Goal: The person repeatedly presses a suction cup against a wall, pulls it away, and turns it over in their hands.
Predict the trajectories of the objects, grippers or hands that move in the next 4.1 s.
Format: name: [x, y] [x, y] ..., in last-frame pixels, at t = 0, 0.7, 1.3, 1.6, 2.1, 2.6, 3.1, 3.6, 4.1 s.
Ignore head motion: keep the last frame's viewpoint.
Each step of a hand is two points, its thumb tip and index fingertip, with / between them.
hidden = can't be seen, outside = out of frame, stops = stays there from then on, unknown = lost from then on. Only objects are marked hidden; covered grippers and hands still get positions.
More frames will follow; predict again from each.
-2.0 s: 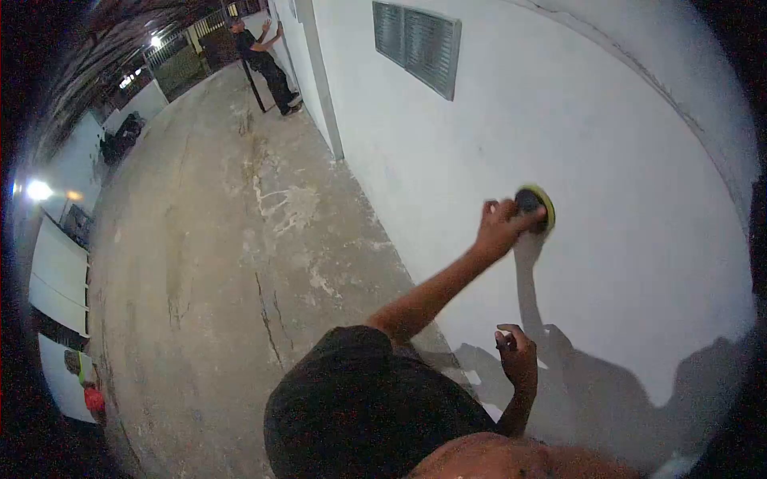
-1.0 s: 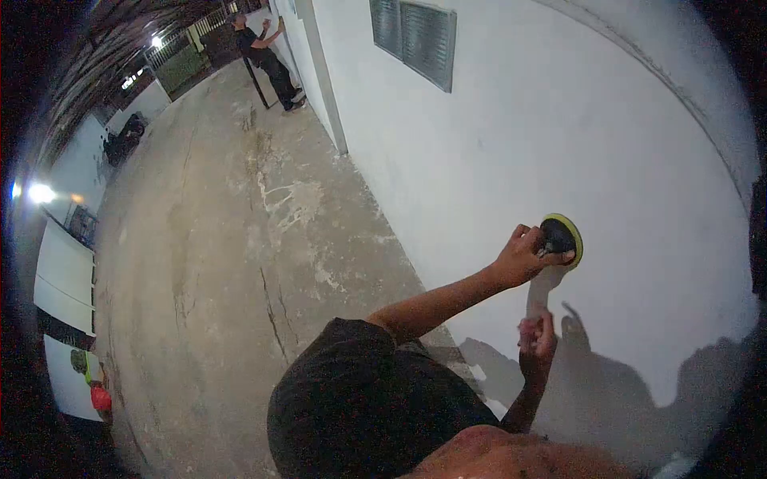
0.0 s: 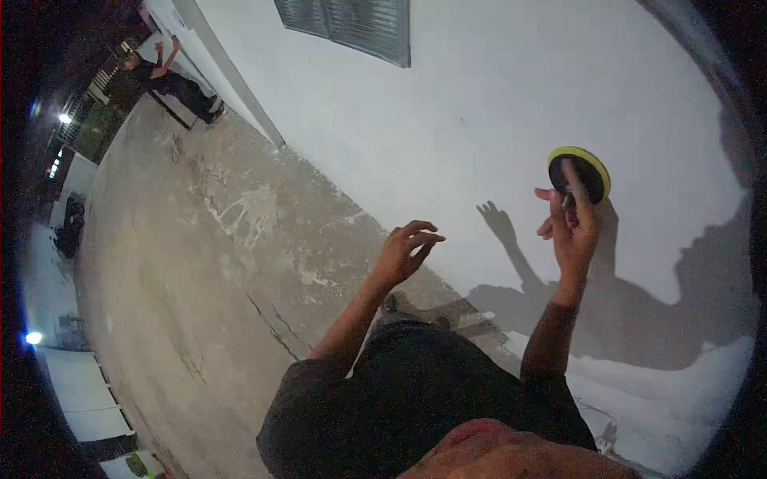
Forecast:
black round pad with yellow rim: [579, 176] [448, 177] [425, 182] [410, 148] [397, 141] [398, 137] [406, 145] [413, 154] [417, 153]
left hand: [432, 246]/[442, 238] [355, 208]/[361, 199] [333, 206]/[336, 198] [328, 215]/[330, 206] [321, 223]/[322, 213] [193, 189]/[182, 171] [105, 206]/[91, 190] [283, 172]/[294, 164] [417, 171]/[414, 146]
right hand: [551, 194]/[560, 170] [436, 192]/[437, 184] [407, 196]/[411, 181] [387, 176]/[395, 155] [375, 169]/[383, 150] [377, 166]/[382, 150] [382, 171]/[391, 153] [390, 174]/[400, 151] [417, 169]/[418, 156]

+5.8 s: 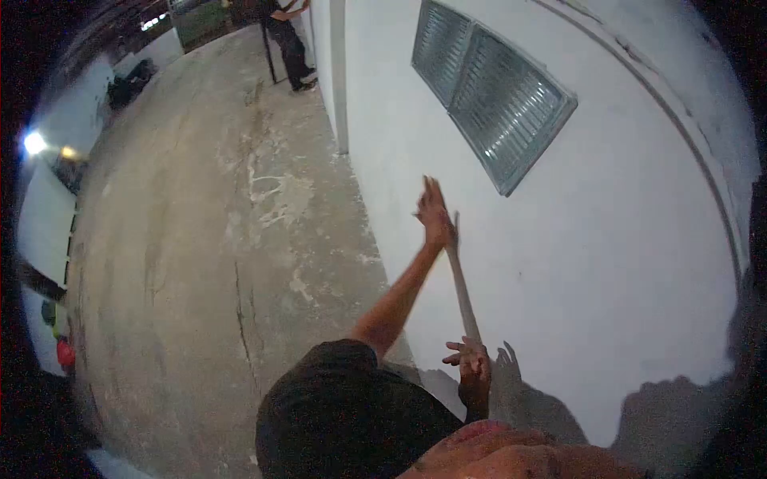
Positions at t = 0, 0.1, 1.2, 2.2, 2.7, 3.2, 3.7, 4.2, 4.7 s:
black round pad with yellow rim: [429, 201] [408, 170] [423, 163] [442, 162] [453, 216] [453, 219] [426, 176] [416, 163] [404, 148]
left hand: [445, 199]/[429, 178] [425, 166]/[411, 154] [428, 154]/[420, 137] [460, 161]/[437, 138] [477, 224]/[455, 193] [457, 247]/[443, 202] [434, 185]/[418, 156] [423, 163]/[410, 144] [414, 144]/[402, 132]
right hand: [466, 356]/[463, 339] [457, 343]/[456, 329] [416, 291]/[423, 280] [440, 377]/[444, 360] [468, 418]/[469, 399] [478, 409]/[476, 388] [474, 381]/[470, 364] [455, 330]/[451, 320] [438, 309]/[441, 300]

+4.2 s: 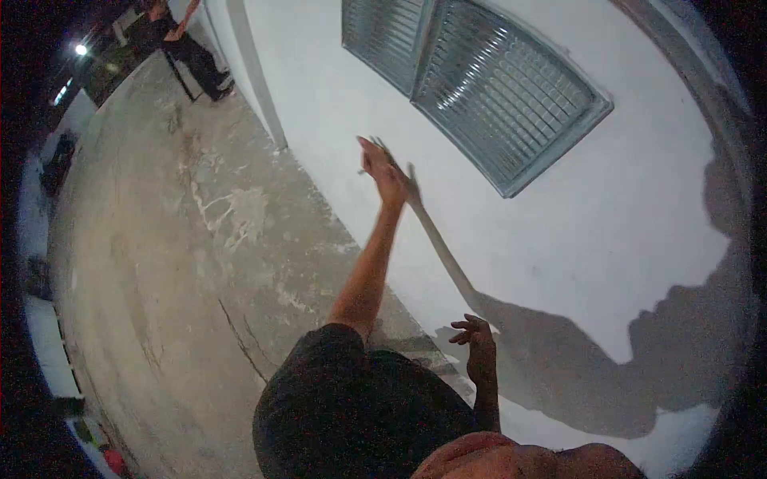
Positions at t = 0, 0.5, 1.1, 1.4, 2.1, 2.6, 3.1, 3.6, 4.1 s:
black round pad with yellow rim: [376, 158] [357, 143] [357, 143] [405, 205] [433, 221] [473, 256] [514, 290] [546, 336] [550, 352]
left hand: [385, 156]/[362, 138] [367, 136]/[348, 125] [355, 137]/[354, 136] [417, 189]/[392, 177] [449, 223]/[435, 206] [505, 268]/[473, 238] [546, 299]/[520, 269] [576, 351]/[559, 304] [572, 370]/[565, 341]
right hand: [477, 332]/[467, 317] [453, 317]/[451, 302] [465, 317]/[459, 303] [483, 344]/[476, 328] [527, 412]/[520, 395] [528, 418]/[520, 403] [530, 410]/[521, 394] [532, 407]/[523, 392] [532, 412]/[522, 399]

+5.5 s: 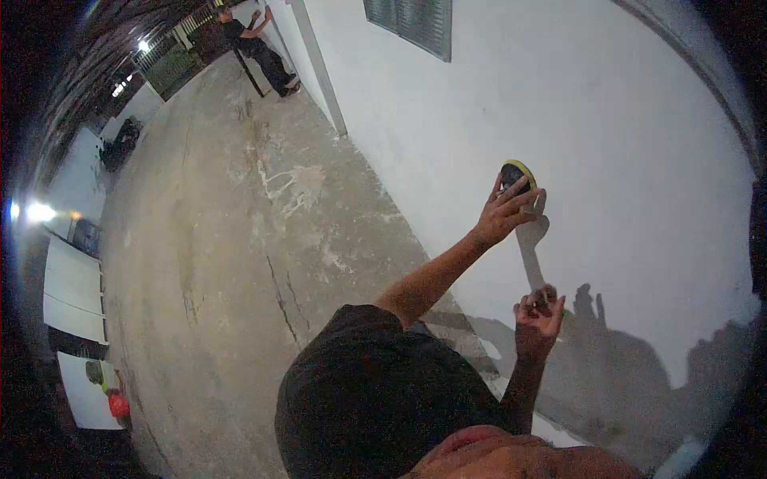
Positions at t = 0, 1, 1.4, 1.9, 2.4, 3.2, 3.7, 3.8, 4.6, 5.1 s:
black round pad with yellow rim: [518, 180] [461, 122] [415, 86] [401, 73] [400, 76] [396, 79] [405, 80] [401, 78] [383, 47] [450, 128]
left hand: [526, 217]/[532, 217] [464, 139]/[473, 121] [414, 91]/[404, 72] [404, 80]/[394, 59] [397, 79]/[390, 61] [401, 80]/[388, 70] [406, 81]/[388, 66] [404, 78]/[384, 64] [384, 51]/[362, 39] [466, 143]/[441, 115]
right hand: [564, 299]/[545, 286] [415, 286]/[419, 280] [459, 285]/[468, 287] [441, 241]/[447, 244] [427, 220]/[438, 225] [429, 219]/[440, 221] [422, 226]/[432, 224] [419, 222]/[430, 220] [427, 243]/[436, 238] [447, 241]/[450, 236]

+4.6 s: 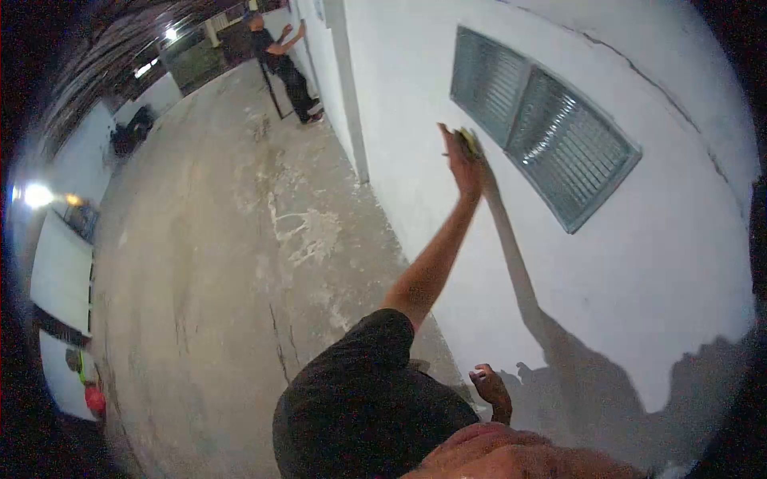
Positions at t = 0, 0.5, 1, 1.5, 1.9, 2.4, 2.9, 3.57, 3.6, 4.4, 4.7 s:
black round pad with yellow rim: [467, 145] [537, 294] [593, 378] [606, 392] [599, 393] [604, 375] [587, 339] [540, 270] [545, 265] [503, 278] [528, 246]
left hand: [466, 150]/[442, 127] [547, 309]/[534, 282] [556, 445]/[594, 408] [542, 468]/[592, 448] [532, 451]/[579, 438] [509, 414]/[542, 404] [451, 321]/[471, 305] [437, 312]/[460, 295] [435, 312]/[458, 296] [409, 310]/[434, 293] [410, 310]/[436, 294]
right hand: [470, 376]/[478, 368] [495, 386]/[497, 377] [570, 427]/[580, 406] [573, 422]/[592, 408] [572, 413]/[593, 405] [586, 383]/[606, 379] [571, 348]/[585, 338] [506, 281]/[519, 272] [509, 276]/[524, 265] [479, 283]/[494, 268] [489, 259]/[507, 242]

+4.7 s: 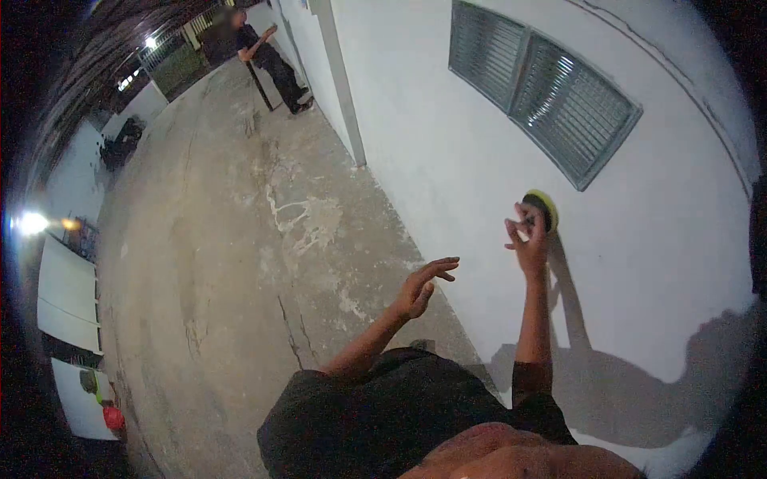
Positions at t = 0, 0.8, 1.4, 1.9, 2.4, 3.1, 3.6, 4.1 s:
black round pad with yellow rim: [539, 212] [545, 195] [563, 207] [607, 239] [669, 192] [681, 144] [683, 137] [654, 174]
left hand: [432, 282]/[455, 265] [442, 283]/[459, 266] [448, 284]/[458, 269] [448, 278]/[459, 264] [455, 272]/[467, 258] [465, 270]/[478, 257] [471, 270]/[483, 257] [449, 269]/[459, 254]
right hand: [503, 227]/[517, 209] [517, 209]/[532, 187] [532, 221]/[542, 203] [577, 249]/[591, 232] [653, 191]/[659, 177] [659, 130]/[663, 134] [661, 119]/[663, 122] [635, 165]/[634, 163]

